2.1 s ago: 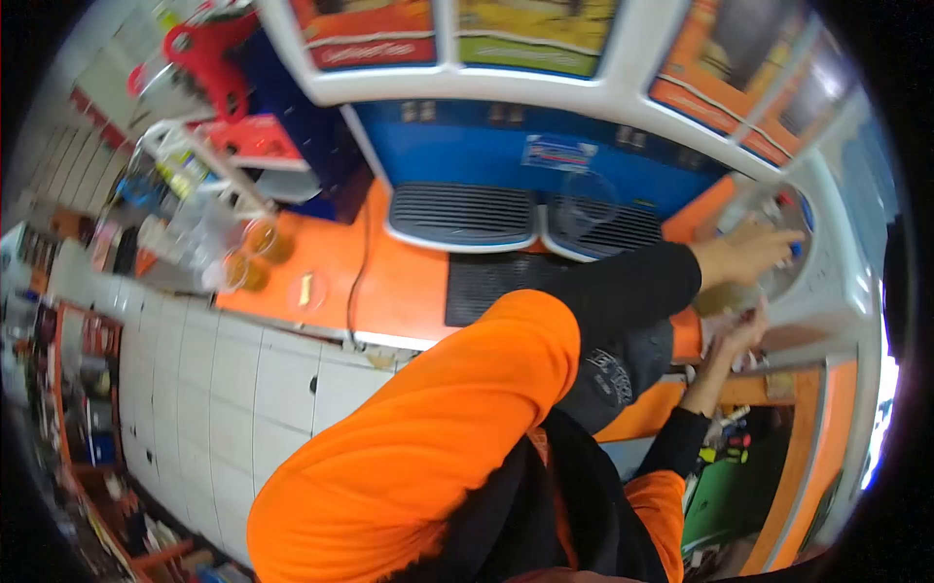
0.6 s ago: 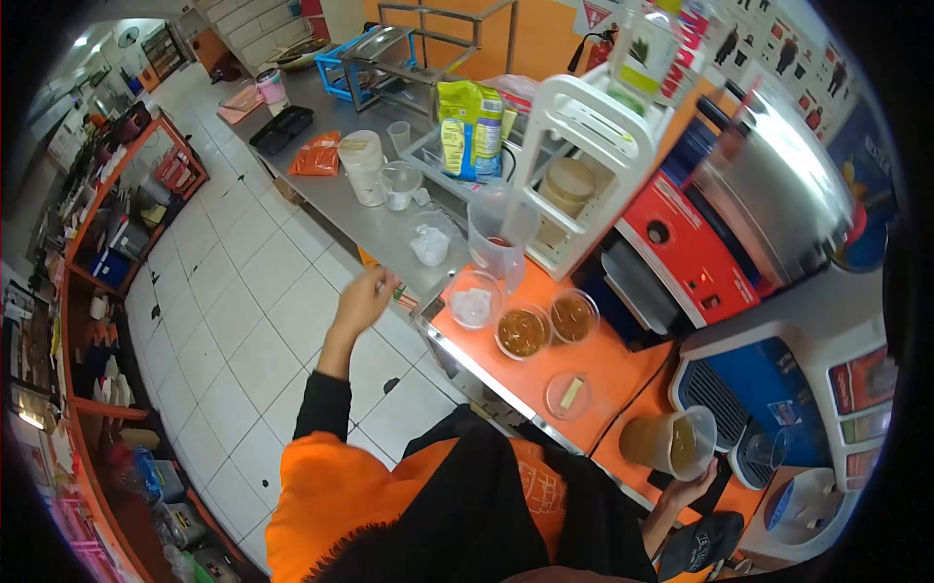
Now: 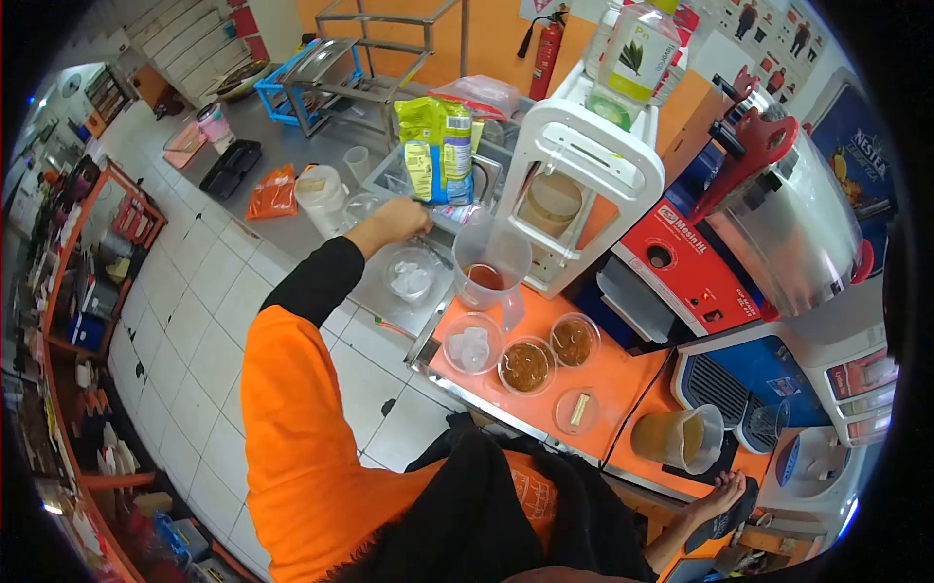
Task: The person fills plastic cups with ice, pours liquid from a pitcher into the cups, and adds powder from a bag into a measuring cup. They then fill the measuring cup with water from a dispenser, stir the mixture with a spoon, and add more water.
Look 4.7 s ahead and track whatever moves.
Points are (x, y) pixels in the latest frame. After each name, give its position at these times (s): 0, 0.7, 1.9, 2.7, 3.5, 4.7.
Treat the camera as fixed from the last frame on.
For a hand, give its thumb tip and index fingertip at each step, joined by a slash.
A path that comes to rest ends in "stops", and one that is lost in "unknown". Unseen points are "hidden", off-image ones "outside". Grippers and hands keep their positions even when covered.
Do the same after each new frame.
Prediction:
long twisted metal bar spoon: hidden hidden (790, 478) (722, 439) stops
left hand: (420, 232)/(418, 231) (410, 240)/(415, 238) (711, 449)/(727, 414) (695, 470)/(694, 411) (693, 470)/(687, 409) (669, 475)/(647, 418)
right hand: (741, 478)/(739, 471) (740, 482)/(733, 476) (801, 472)/(785, 471) (719, 435)/(713, 434) stops

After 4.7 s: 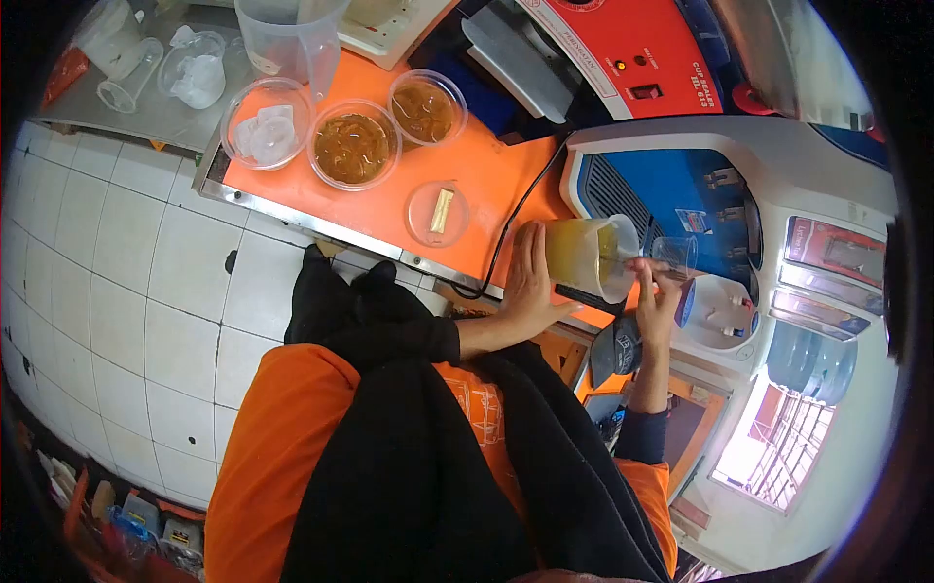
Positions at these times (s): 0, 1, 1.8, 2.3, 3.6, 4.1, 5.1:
left hand: (577, 304)/(541, 226) (547, 278)/(537, 218) stops

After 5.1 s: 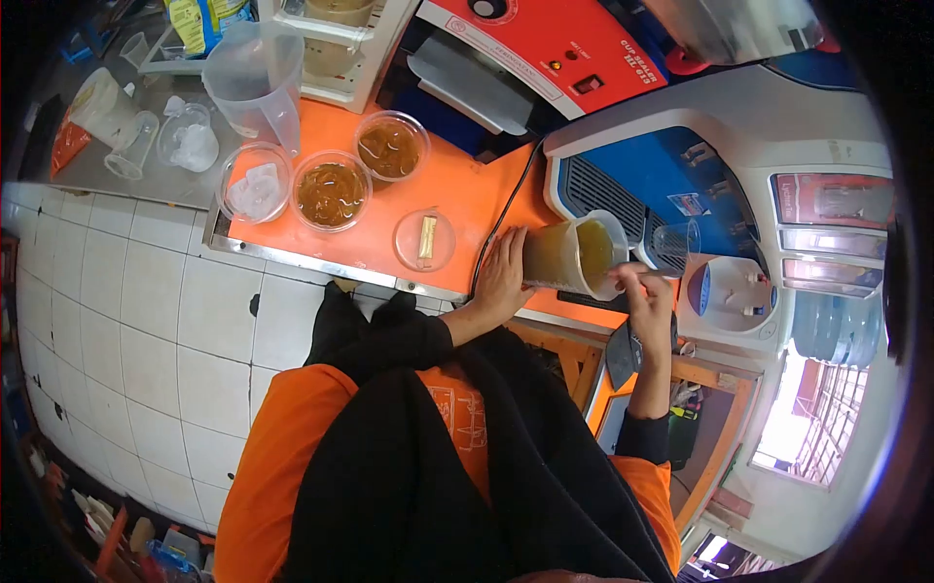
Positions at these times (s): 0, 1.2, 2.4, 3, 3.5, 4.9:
long twisted metal bar spoon: (625, 273) (640, 255) (624, 260) (644, 267) (658, 276) (716, 267)
left hand: (537, 284)/(523, 225) (538, 284)/(523, 226) (425, 369)/(443, 356) (367, 349)/(370, 343) (374, 318)/(373, 323) (611, 175)/(656, 190)
right hand: (626, 269)/(615, 276) (644, 260)/(632, 265) (631, 266)/(620, 271) (663, 263)/(648, 265) (687, 281)/(668, 277) (766, 275)/(745, 274)

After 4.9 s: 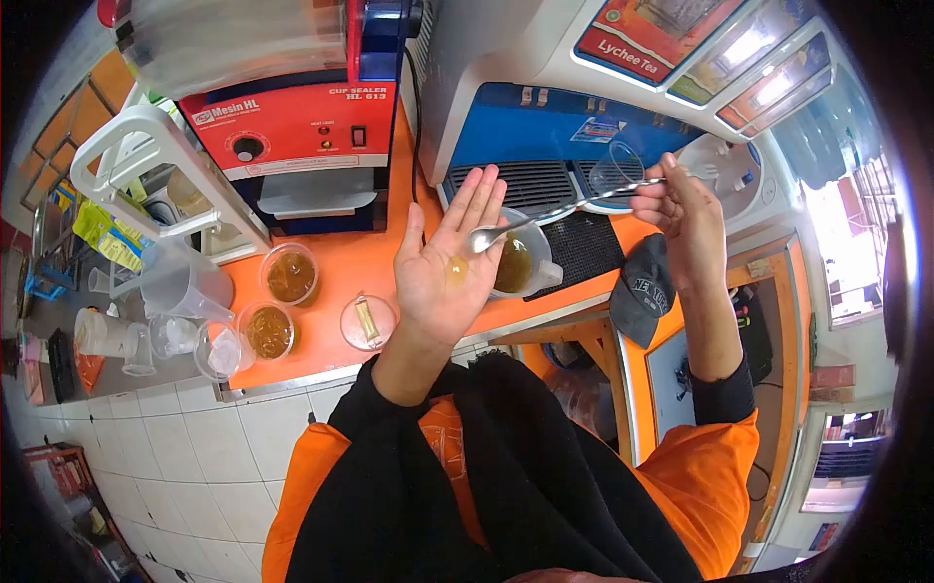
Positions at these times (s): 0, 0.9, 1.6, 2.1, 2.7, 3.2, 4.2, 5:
clear plastic measuring jug of tea: (518, 259) (518, 259) (489, 263) (676, 243) (701, 205) stops
long twisted metal bar spoon: (581, 204) (521, 185) (521, 185) hidden hidden hidden hidden hidden
left hand: (414, 200)/(480, 172) (526, 324)/(653, 343) (550, 115)/(598, 94) (774, 191)/(768, 189) (747, 179)/(756, 175) (730, 174)/(741, 181) stops
right hand: (672, 158)/(650, 174) (577, 178)/(560, 196) (566, 242)/(551, 275) (740, 239)/(730, 253) (741, 216)/(730, 223) stops

